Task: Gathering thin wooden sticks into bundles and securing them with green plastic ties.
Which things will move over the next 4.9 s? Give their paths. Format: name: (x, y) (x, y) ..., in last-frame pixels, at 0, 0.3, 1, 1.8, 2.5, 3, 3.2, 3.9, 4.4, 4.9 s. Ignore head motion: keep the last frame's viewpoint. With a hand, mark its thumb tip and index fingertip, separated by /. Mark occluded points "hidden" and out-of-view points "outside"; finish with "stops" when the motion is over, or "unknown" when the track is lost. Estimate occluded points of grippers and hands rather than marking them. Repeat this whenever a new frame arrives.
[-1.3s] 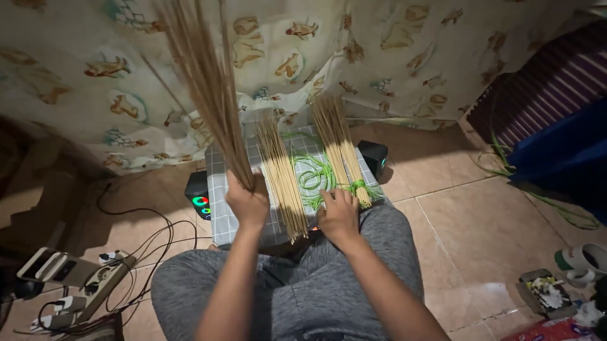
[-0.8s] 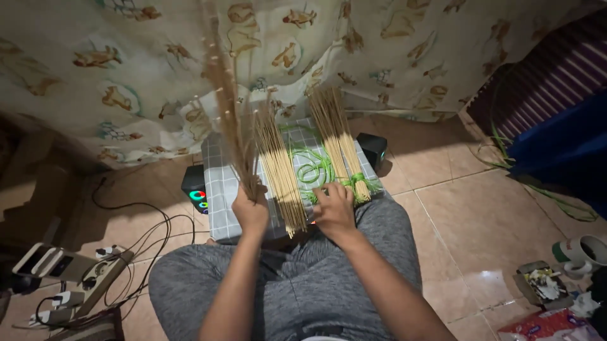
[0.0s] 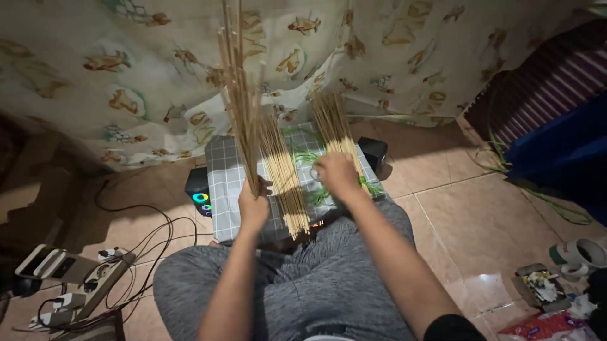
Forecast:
bundle of thin wooden sticks: (244, 109) (233, 93) (198, 89) (156, 77) (249, 84) (253, 92) (318, 98) (350, 114) (172, 97) (197, 109)
long green plastic tie: (311, 163) (323, 160) (325, 168) (404, 143) (431, 231) (424, 224) (436, 222) (434, 243) (429, 233) (429, 233)
left hand: (262, 187)/(267, 182) (272, 179)/(272, 172) (260, 120)/(267, 125) (224, 131)/(231, 133) (307, 153)/(312, 160) (302, 163)/(306, 174) (332, 190)/(326, 199) (346, 212)/(342, 214) (295, 171)/(295, 151) (310, 176)/(316, 168)
right hand: (314, 164)/(313, 165) (323, 134)/(316, 129) (310, 146)/(303, 135) (519, 138)/(521, 128) (327, 193)/(345, 140) (331, 172)/(330, 158) (330, 141)/(326, 117) (349, 133)/(330, 148) (300, 240)/(308, 202) (316, 236)/(321, 224)

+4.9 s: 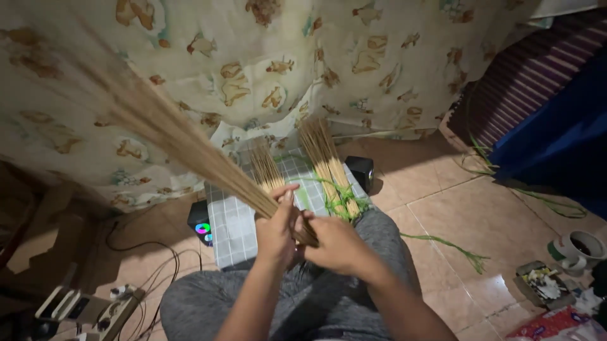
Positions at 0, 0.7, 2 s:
bundle of thin wooden sticks: (188, 149) (229, 163) (206, 238)
left hand: (290, 195)/(295, 188) (289, 202)/(250, 198) (294, 222)/(297, 204)
right hand: (303, 249)/(308, 239) (315, 238)/(315, 237) (324, 173)/(327, 168)

